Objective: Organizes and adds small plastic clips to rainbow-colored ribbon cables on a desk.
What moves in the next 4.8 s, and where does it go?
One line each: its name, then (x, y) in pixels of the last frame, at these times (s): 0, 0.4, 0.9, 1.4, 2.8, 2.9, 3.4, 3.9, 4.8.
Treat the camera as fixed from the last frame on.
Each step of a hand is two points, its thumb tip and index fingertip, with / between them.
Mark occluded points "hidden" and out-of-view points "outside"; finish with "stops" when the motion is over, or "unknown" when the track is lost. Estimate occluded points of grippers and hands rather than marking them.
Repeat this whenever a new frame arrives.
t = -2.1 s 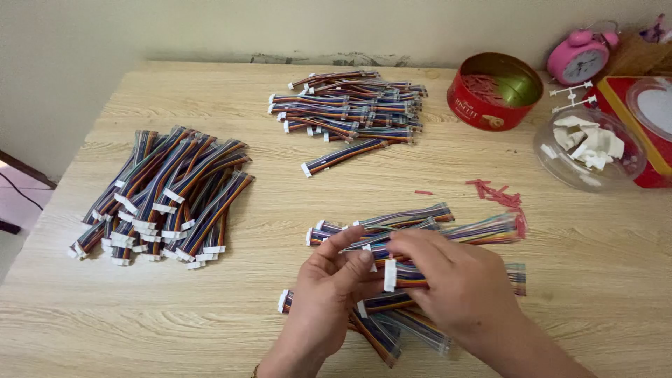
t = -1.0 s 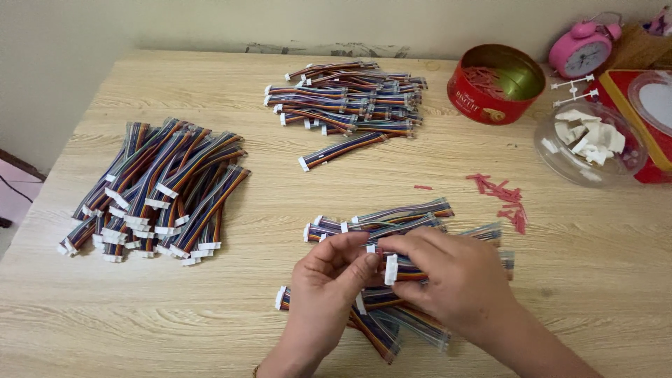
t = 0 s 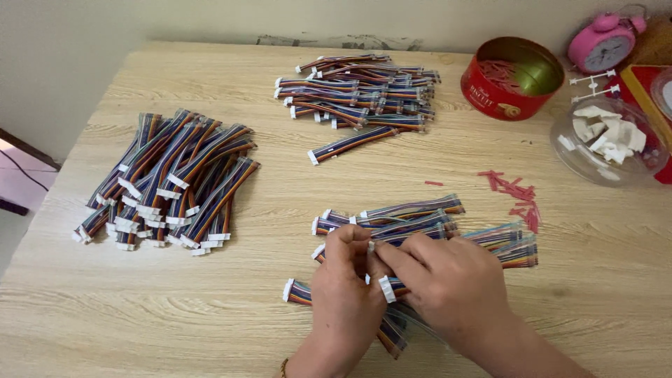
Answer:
rainbow ribbon cable with wide white connector: (399, 288) (406, 289) (408, 288) (423, 277) (419, 281) (418, 281) (432, 271) (431, 268) (388, 206)
rainbow ribbon cable: (462, 240) (465, 246) (465, 246) (457, 242) (460, 242) (460, 242) (403, 256) (398, 259) (361, 206)
left hand: (379, 253)/(365, 234) (381, 256)/(363, 235) (383, 257)/(371, 240) (383, 254)/(373, 225) (394, 258)/(381, 232) (391, 260)/(380, 237) (387, 260)/(393, 239) (380, 254)/(388, 241) (344, 201)/(355, 195)
right hand: (397, 290)/(383, 248) (399, 287)/(387, 247) (400, 295)/(392, 250) (410, 278)/(397, 242) (418, 279)/(399, 245) (415, 280)/(400, 246) (411, 282)/(397, 242) (398, 282)/(397, 244) (361, 223)/(353, 187)

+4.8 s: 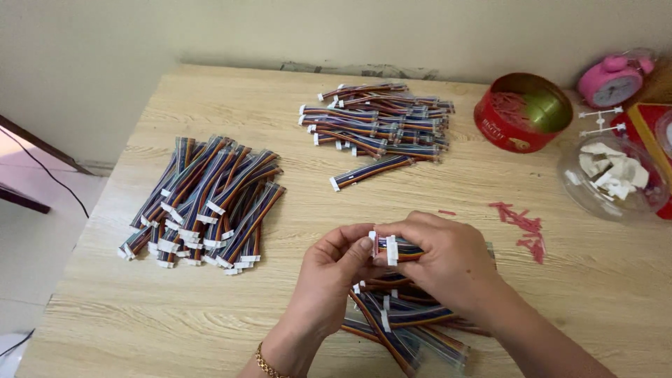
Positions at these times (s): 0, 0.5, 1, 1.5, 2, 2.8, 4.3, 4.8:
rainbow ribbon cable with wide white connector: (408, 250) (405, 243) (406, 226) (409, 243) (514, 211) (461, 205) (441, 236) (430, 237)
rainbow ribbon cable: (382, 244) (441, 230) (422, 222) (437, 242) (392, 272) stops
rainbow ribbon cable: (372, 170) (372, 170) (372, 170) (372, 170) (372, 170) (369, 176) (441, 223) (403, 233)
small red plastic clip: (447, 212) (447, 212) (447, 212) (447, 212) (447, 212) hidden (409, 222) (405, 229)
left hand: (367, 240)/(376, 233) (377, 231)/(380, 220) (379, 230)/(379, 216) (385, 256)/(386, 240) (338, 268)/(332, 245) (340, 190)/(331, 175) (379, 219)/(385, 211) (390, 226)/(389, 212)
right hand: (383, 265)/(377, 230) (401, 259)/(379, 215) (405, 237)/(420, 236) (409, 255)/(423, 257) (493, 217)/(503, 218) (458, 213)/(463, 203) (412, 246)/(409, 210) (414, 257)/(407, 210)

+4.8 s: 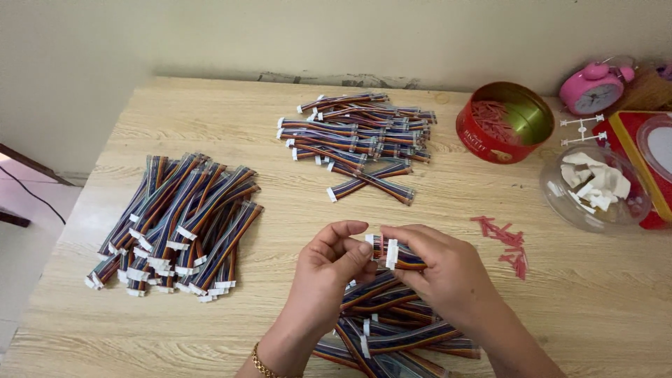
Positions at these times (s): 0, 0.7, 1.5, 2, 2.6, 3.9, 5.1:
rainbow ribbon cable with wide white connector: (407, 256) (396, 274) (385, 279) (391, 275) (408, 271) (390, 258) (482, 208)
rainbow ribbon cable: (382, 249) (447, 241) (437, 246) (426, 245) (417, 244) (409, 240) (385, 256)
left hand: (367, 245)/(366, 229) (374, 251)/(378, 238) (364, 264)/(363, 227) (369, 251)/(355, 222) (368, 250)/(362, 229) (370, 255)/(379, 248) (339, 193)/(328, 179)
right hand: (392, 277)/(383, 228) (407, 277)/(379, 237) (390, 274)/(372, 237) (391, 276)/(371, 236) (389, 282)/(378, 239) (385, 268)/(408, 270) (486, 218)/(480, 203)

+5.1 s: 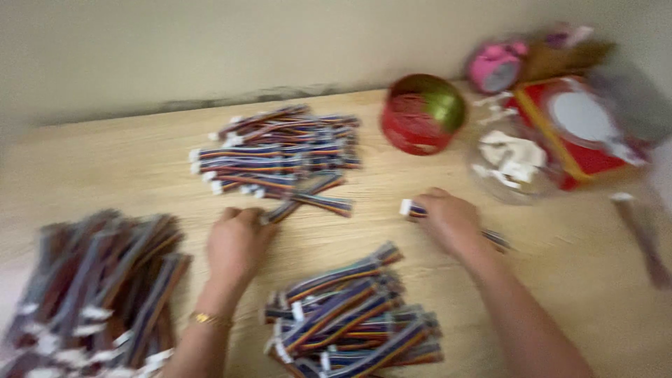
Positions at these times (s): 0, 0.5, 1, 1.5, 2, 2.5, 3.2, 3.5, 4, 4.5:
rainbow ribbon cable with wide white connector: (419, 211) (440, 200) (470, 207) (450, 243) (396, 279) (330, 299) (334, 320) (342, 320) (343, 326) (341, 351)
rainbow ribbon cable: (310, 200) (310, 200) (308, 199) (293, 227) (332, 248) (364, 262) (360, 273) (366, 270) (383, 268) (395, 275)
small red plastic clip: hidden hidden hidden (414, 232) (356, 272) hidden hidden hidden hidden hidden
left hand: (274, 227)/(259, 213) (254, 206)/(243, 192) (264, 196)/(259, 194) (247, 218)/(243, 208) (263, 274)/(263, 262) (293, 298)/(292, 281) (302, 304)/(293, 280) (306, 308)/(297, 281) (306, 305)/(310, 286) (314, 327)/(302, 290)
right hand: (424, 220)/(416, 206) (432, 208)/(438, 193) (451, 209)/(449, 203) (424, 242)/(420, 232) (367, 293)/(354, 264) (340, 312)/(309, 273) (326, 335)/(301, 295) (333, 336)/(309, 298) (347, 339)/(312, 301) (349, 355)/(318, 318)

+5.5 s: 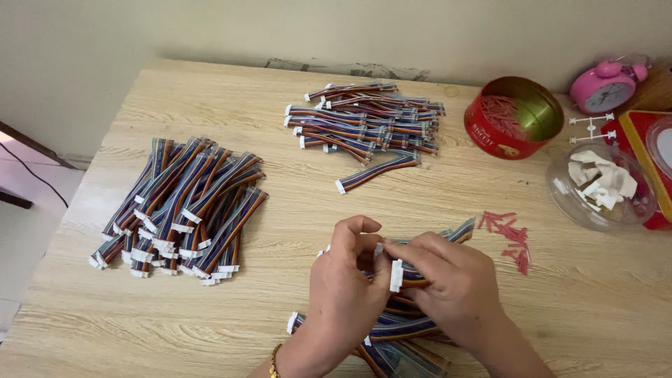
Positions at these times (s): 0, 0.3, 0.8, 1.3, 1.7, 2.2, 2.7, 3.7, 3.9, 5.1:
rainbow ribbon cable with wide white connector: (412, 277) (417, 275) (421, 271) (417, 254) (408, 260) (427, 234) (523, 233) (522, 213) (486, 226) (437, 232)
rainbow ribbon cable: (441, 238) (444, 240) (447, 241) (427, 240) (418, 246) (400, 248) (403, 236) stops
rainbow ribbon cable: (378, 170) (378, 170) (378, 170) (378, 170) (378, 170) (378, 170) (378, 170) (392, 174) (421, 181) (408, 220)
small red plastic clip: hidden hidden hidden (386, 243) (395, 260) hidden hidden hidden hidden hidden
small red plastic clip: hidden hidden hidden hidden hidden hidden hidden hidden (453, 251) (416, 229)
left hand: (386, 254)/(370, 225) (389, 254)/(375, 223) (391, 250)/(388, 220) (377, 238)/(382, 227) (388, 258)/(394, 246) (367, 243)/(374, 231) (336, 199)/(323, 180) (343, 191)/(340, 176) (352, 199)/(356, 191) (385, 223)/(386, 211)
right hand: (404, 283)/(391, 244) (402, 282)/(397, 242) (417, 282)/(399, 239) (414, 260)/(427, 255) (408, 261)/(429, 264) (426, 239)/(429, 242) (505, 240)/(518, 236) (498, 214)/(495, 197) (461, 228)/(456, 211) (416, 238)/(421, 209)

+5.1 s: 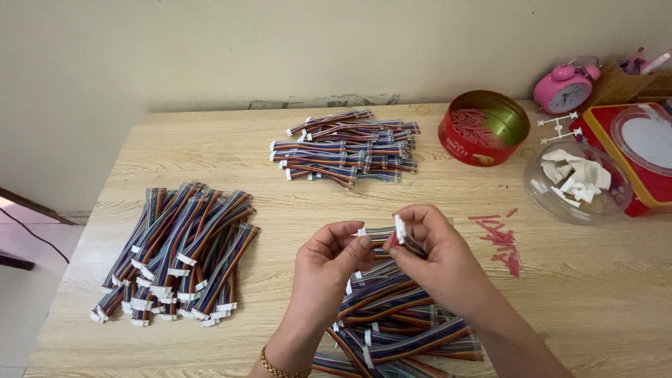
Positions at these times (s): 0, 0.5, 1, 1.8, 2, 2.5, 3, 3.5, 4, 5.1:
rainbow ribbon cable with wide white connector: (412, 242) (392, 255) (408, 252) (394, 289) (393, 286) (390, 281) (393, 270) (392, 261) (386, 263) (399, 293)
rainbow ribbon cable: (386, 233) (420, 237) (382, 249) (445, 249) (439, 248) (431, 244) (436, 245) (423, 235) (417, 235) (426, 266)
small red plastic clip: (393, 240) hidden hidden hidden hidden hidden hidden (361, 250) hidden (383, 295)
left hand: (363, 238)/(364, 227) (374, 246)/(366, 229) (372, 250)/(370, 237) (374, 271)/(366, 240) (374, 274)/(365, 239) (373, 259)/(361, 235) (372, 263)/(372, 236) (351, 247)/(360, 234) (366, 265)/(373, 251) (372, 296)/(376, 289)
right hand: (393, 249)/(395, 221) (384, 272)/(373, 232) (383, 268)/(378, 242) (394, 290)/(384, 256) (396, 288)/(382, 253) (385, 285)/(378, 248) (388, 276)/(382, 244) (388, 270)/(407, 264) (386, 268)/(409, 274) (399, 300)/(426, 304)

